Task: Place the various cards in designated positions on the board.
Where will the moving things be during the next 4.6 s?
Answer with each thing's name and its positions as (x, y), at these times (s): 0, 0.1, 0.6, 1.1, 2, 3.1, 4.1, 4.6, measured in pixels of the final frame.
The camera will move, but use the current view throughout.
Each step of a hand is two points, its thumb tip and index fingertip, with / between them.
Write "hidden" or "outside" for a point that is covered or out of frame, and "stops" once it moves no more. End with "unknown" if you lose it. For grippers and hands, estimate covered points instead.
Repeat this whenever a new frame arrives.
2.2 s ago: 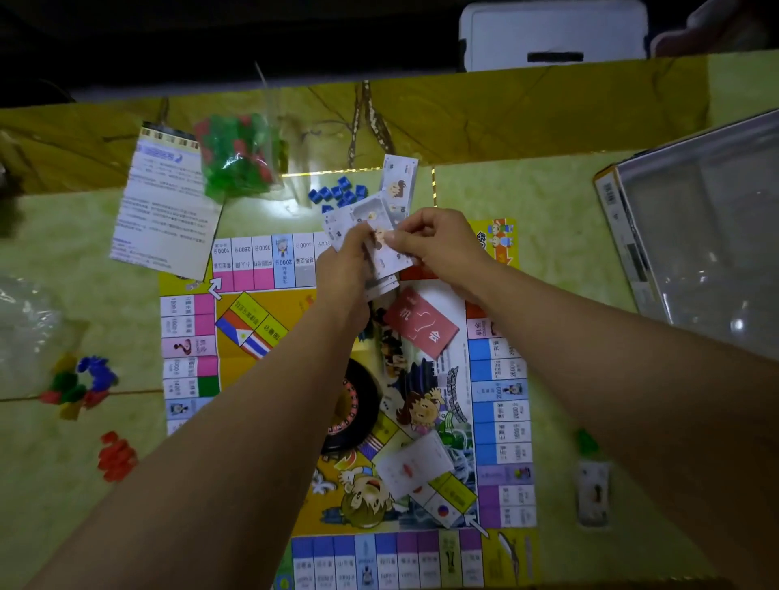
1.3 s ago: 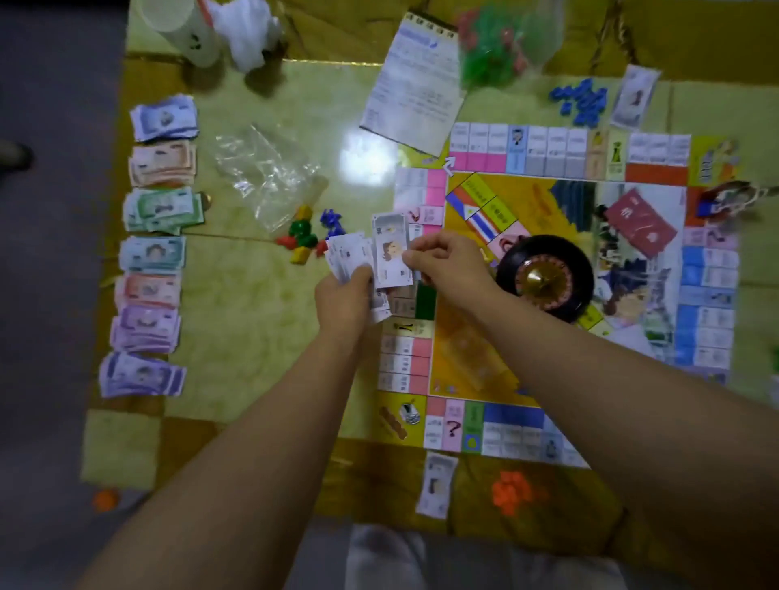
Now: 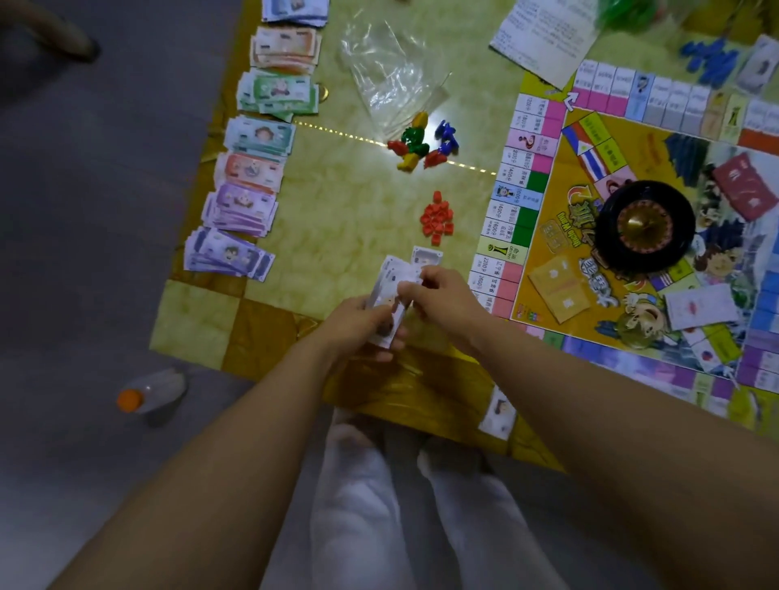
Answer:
stack of white play money: (391, 293) (374, 295) (349, 299) (346, 299) (578, 296) (756, 237) (614, 147) (608, 144)
left hand: (389, 313)/(401, 314) (366, 319)/(375, 312) (326, 299)/(336, 289) (319, 302)/(327, 292) (571, 295)/(573, 311) (726, 249)/(725, 255) (570, 171)/(573, 170) (578, 171)/(574, 169)
right hand: (400, 288)/(405, 296) (388, 293)/(393, 298) (365, 303)/(359, 296) (361, 304)/(355, 298) (601, 291)/(596, 292) (775, 241)/(767, 239) (623, 151)/(624, 148) (626, 150)/(615, 145)

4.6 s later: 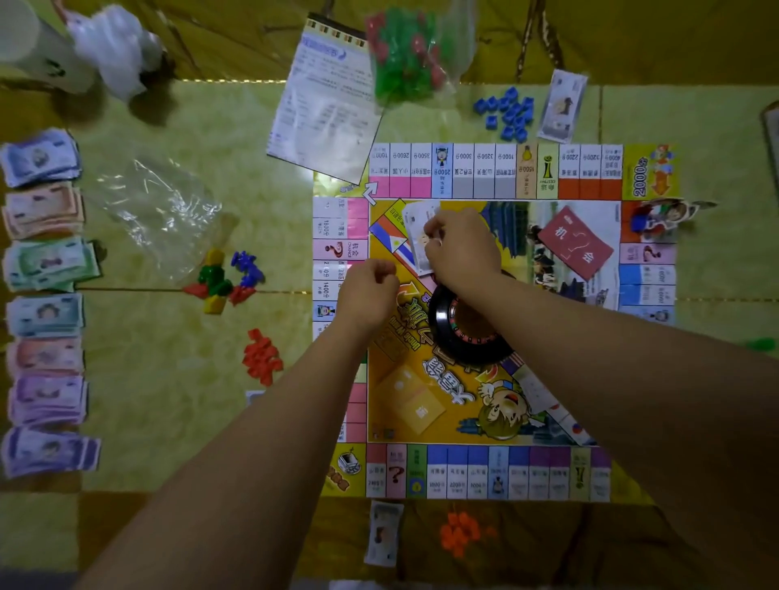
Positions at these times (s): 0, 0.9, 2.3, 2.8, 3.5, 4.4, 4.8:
stack of blue-violet play money: (50, 451) (50, 451) (52, 470) (54, 482) (180, 490) (348, 505) (322, 516)
blue-violet play banknote: hidden hidden hidden hidden hidden (371, 490) (384, 514)
left hand: (389, 276)/(393, 264) (163, 471)/(162, 435) (41, 471)/(37, 462) (39, 459)/(78, 439) (192, 487)/(208, 490) (359, 512)/(366, 502) (327, 514)/(339, 525)
right hand: (437, 237)/(429, 229) (173, 445)/(168, 419) (67, 462)/(58, 435) (33, 495)/(38, 490) (167, 549)/(168, 423) (367, 517)/(370, 509) (385, 537)/(395, 526)

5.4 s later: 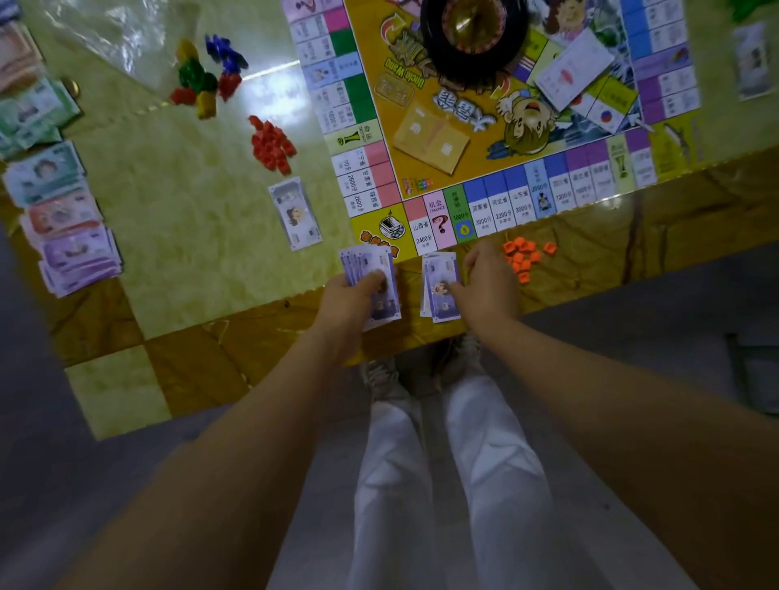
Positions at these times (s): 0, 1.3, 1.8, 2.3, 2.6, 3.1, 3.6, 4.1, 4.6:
stack of blue-violet play money: (372, 282) (238, 216) (288, 65) outside outside outside outside outside (682, 47)
blue-violet play banknote: hidden hidden (306, 62) outside outside outside stops
blue-violet play banknote: hidden hidden hidden hidden hidden hidden hidden outside (734, 60)
left hand: (380, 274)/(384, 271) (253, 212)/(253, 209) (291, 64)/(312, 73) outside outside outside outside outside (678, 34)/(693, 44)
right hand: (450, 280)/(468, 263) (278, 181)/(294, 190) (312, 54)/(321, 58) outside outside outside outside outside (748, 59)/(756, 50)

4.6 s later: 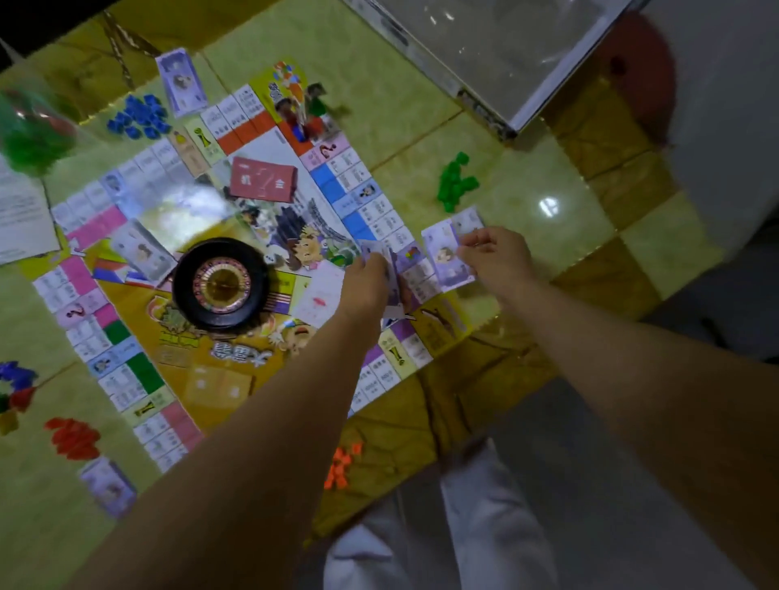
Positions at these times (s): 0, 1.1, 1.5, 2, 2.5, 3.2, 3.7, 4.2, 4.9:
stack of blue-violet play money: (383, 277) (401, 281) (332, 332) (219, 333) (132, 331) (138, 258) (130, 255) (145, 252) (145, 252)
blue-violet play banknote: (447, 254) (477, 239) stops
left hand: (377, 268)/(390, 274) (396, 291)/(400, 286) (313, 354)/(320, 342) (181, 358)/(184, 336) (97, 332)/(86, 321) (130, 310)/(116, 305) (129, 310)/(123, 304) (63, 428)/(68, 415) outside
right hand: (456, 253)/(459, 244) (405, 261)/(405, 261) (342, 316)/(324, 309) (230, 315)/(219, 298) (136, 309)/(139, 309) (152, 246)/(151, 241) (144, 272)/(132, 265) (75, 382)/(64, 390) outside/(16, 583)

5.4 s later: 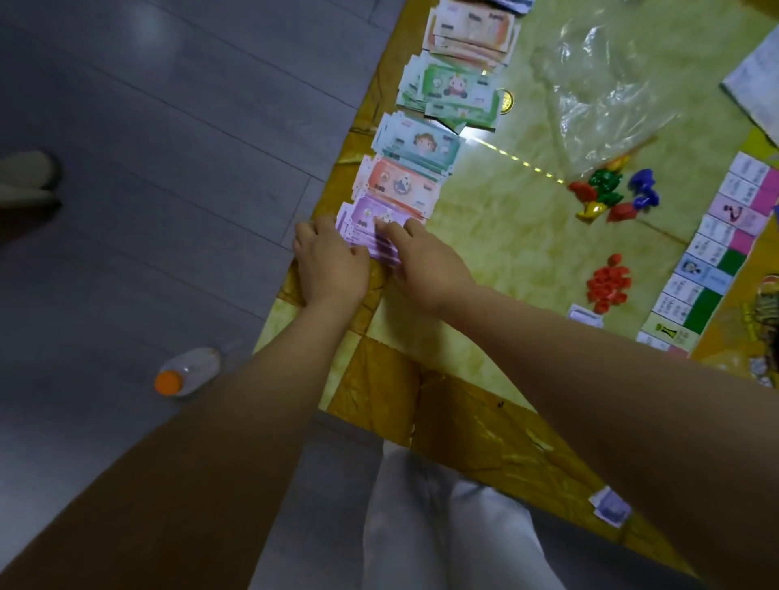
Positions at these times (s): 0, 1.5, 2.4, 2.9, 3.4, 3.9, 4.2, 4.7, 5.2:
stack of pink-lilac play money: (371, 226) (425, 257) (437, 245) (487, 314) (580, 419) (627, 433) (596, 409) (537, 360) (559, 359)
pink-lilac play banknote: hidden hidden hidden hidden hidden (644, 441) (641, 414) (580, 350) (583, 342)
left hand: (353, 241)/(330, 217) (397, 274)/(412, 240) (412, 255)/(415, 244) (484, 334)/(494, 342) (597, 422)/(610, 440) (657, 441)/(658, 440) (609, 404)/(624, 414) (560, 359)/(566, 365) (582, 365)/(574, 358)
right hand: (393, 261)/(379, 219) (456, 269)/(449, 254) (451, 250)/(443, 242) (505, 285)/(502, 290) (615, 406)/(608, 402) (672, 433)/(657, 432) (654, 417)/(664, 426) (590, 351)/(607, 350) (592, 375)/(598, 373)

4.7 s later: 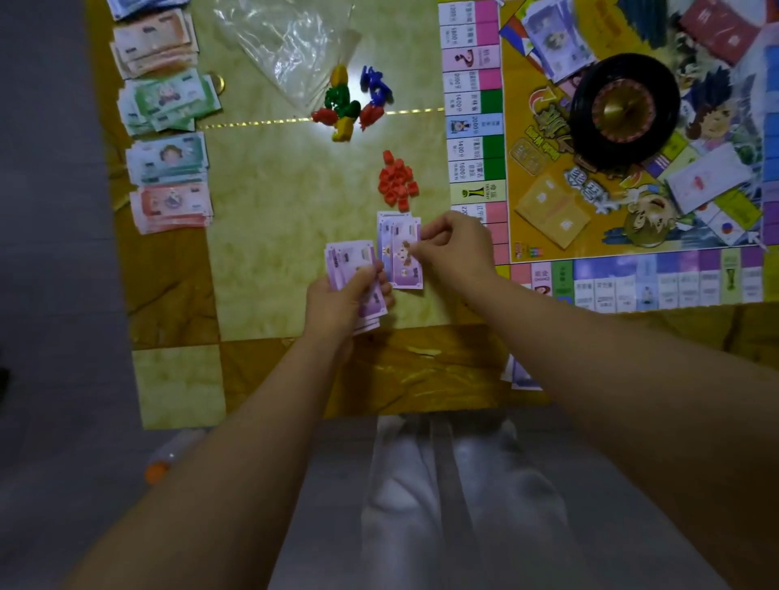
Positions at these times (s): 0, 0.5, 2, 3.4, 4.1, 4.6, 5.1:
stack of pink-lilac play money: (355, 281) (380, 270) (710, 231) outside outside outside outside
pink-lilac play banknote: hidden (396, 278) (482, 378) stops
pink-lilac play banknote: hidden hidden (749, 226) outside stops
left hand: (375, 269)/(383, 272) (403, 264)/(400, 262) (708, 240)/(726, 251) outside outside outside outside
right hand: (412, 248)/(422, 239) (410, 268)/(415, 263) (772, 240)/(769, 248) outside outside outside outside

